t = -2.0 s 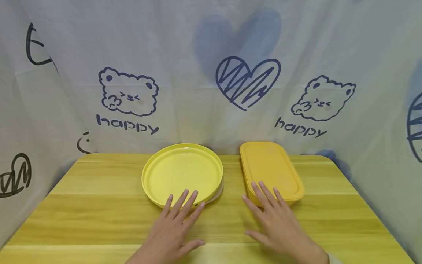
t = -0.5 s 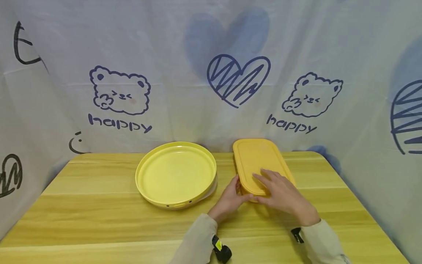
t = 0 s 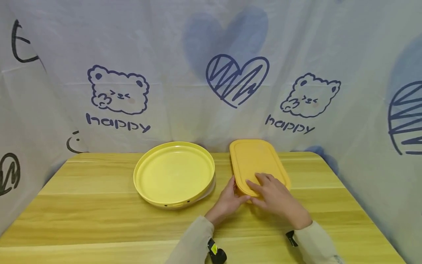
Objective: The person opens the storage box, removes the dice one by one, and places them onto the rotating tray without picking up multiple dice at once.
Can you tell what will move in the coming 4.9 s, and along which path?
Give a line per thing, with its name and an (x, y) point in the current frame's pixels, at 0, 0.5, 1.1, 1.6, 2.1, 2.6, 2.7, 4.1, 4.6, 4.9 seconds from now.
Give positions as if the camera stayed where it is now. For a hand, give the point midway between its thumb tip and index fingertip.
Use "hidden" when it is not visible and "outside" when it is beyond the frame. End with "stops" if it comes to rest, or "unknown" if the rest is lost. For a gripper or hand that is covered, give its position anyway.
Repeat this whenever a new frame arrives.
orange rectangular plastic lid: (259, 167) (244, 177) (241, 174) (243, 172) (250, 155) (284, 153) (291, 157) (289, 178) stops
orange rectangular storage box: (258, 181) (244, 189) (242, 186) (243, 185) stops
left hand: (241, 180) (225, 192) (219, 190) (219, 191) (219, 191) (220, 191) (219, 190) (220, 190) (214, 189) (186, 186)
right hand: (244, 187) (227, 200) (225, 194) (236, 185) (265, 170) (303, 163) (308, 164) (313, 190) (313, 187) (310, 184)

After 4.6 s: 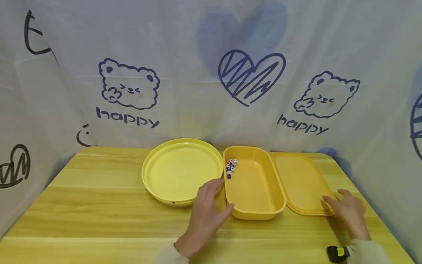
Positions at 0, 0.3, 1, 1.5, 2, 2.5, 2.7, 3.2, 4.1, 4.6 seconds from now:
left hand: (224, 189) (196, 185) (172, 190) (177, 194) (177, 198) stops
right hand: (324, 190) (321, 187) (313, 185) (310, 185) (302, 172) (259, 138) (247, 133) (238, 151) (232, 161) (233, 162)

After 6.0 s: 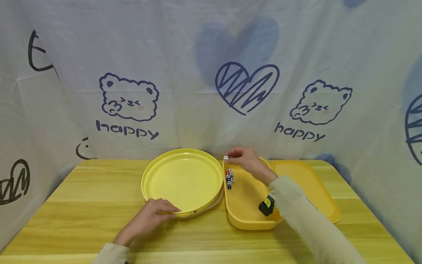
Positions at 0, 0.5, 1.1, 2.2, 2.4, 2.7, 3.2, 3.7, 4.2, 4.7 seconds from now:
small white die: (226, 158) (208, 170) (203, 179) (191, 181) stops
right hand: (223, 157) (205, 170) (201, 179) (204, 177) (205, 176) (205, 176) (211, 166) (228, 156) (234, 163) (230, 167)

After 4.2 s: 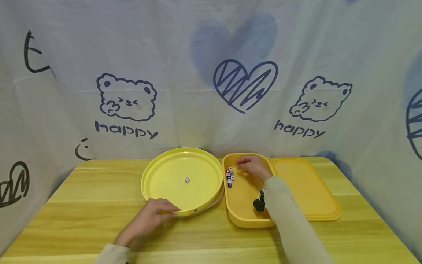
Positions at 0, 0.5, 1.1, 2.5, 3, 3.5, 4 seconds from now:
small white die: (230, 169) (230, 169) (230, 170) (229, 171) (232, 168) (233, 160) (225, 161)
right hand: (234, 162) (230, 165) (228, 167) (228, 169) (229, 167) (230, 160) (222, 160)

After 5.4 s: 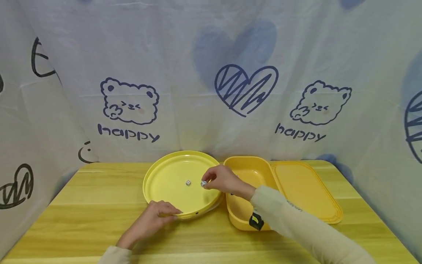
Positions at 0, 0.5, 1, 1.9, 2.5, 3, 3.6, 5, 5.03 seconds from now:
small white die: (204, 183) (203, 185) (213, 193) stops
small white die: (236, 178) (236, 178) (236, 178) (236, 178) (236, 178) (236, 178) (237, 176) (238, 167) (238, 167)
right hand: (202, 182) (201, 183) (203, 178) (222, 161) (233, 161) (235, 166) (234, 173) (234, 166) (233, 166)

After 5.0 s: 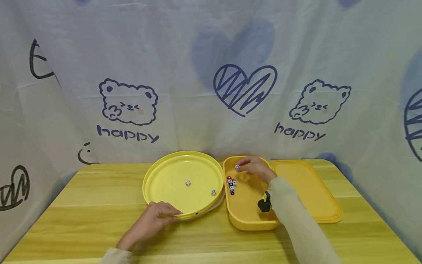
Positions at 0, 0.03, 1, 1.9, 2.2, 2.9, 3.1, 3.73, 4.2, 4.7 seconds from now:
small white die: (238, 167) (237, 167) (223, 165) (205, 173) (201, 178) (200, 183) (200, 184) (196, 197) stops
right hand: (233, 166) (233, 166) (221, 164) (203, 172) (200, 176) (199, 182) (199, 182) (198, 180) (198, 180) (204, 171)

